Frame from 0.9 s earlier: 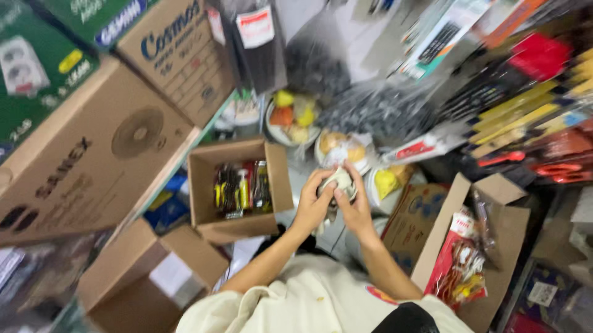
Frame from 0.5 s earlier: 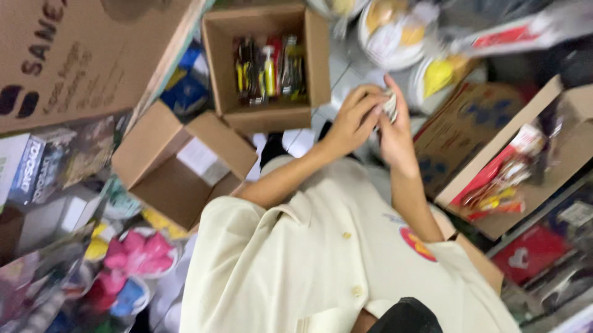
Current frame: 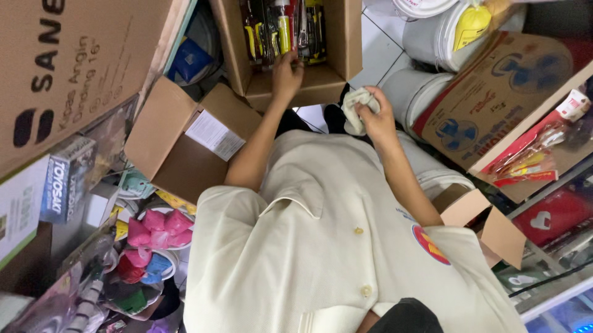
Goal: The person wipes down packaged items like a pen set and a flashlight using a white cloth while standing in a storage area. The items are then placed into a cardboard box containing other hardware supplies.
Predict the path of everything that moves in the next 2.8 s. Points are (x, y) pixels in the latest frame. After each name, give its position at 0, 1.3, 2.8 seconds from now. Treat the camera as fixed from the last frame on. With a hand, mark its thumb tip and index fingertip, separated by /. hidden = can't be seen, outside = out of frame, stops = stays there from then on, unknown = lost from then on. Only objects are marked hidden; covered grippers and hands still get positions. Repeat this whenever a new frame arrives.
white cloth: (358, 108) (371, 83) outside
red-edged blister pack with dark printed back: (284, 26) (302, 3) (450, 85)
left hand: (303, 65)/(299, 55) (306, 26)/(291, 0) (451, 77)/(469, 71)
right hand: (357, 104)/(359, 91) (369, 82)/(376, 67) (570, 116)/outside

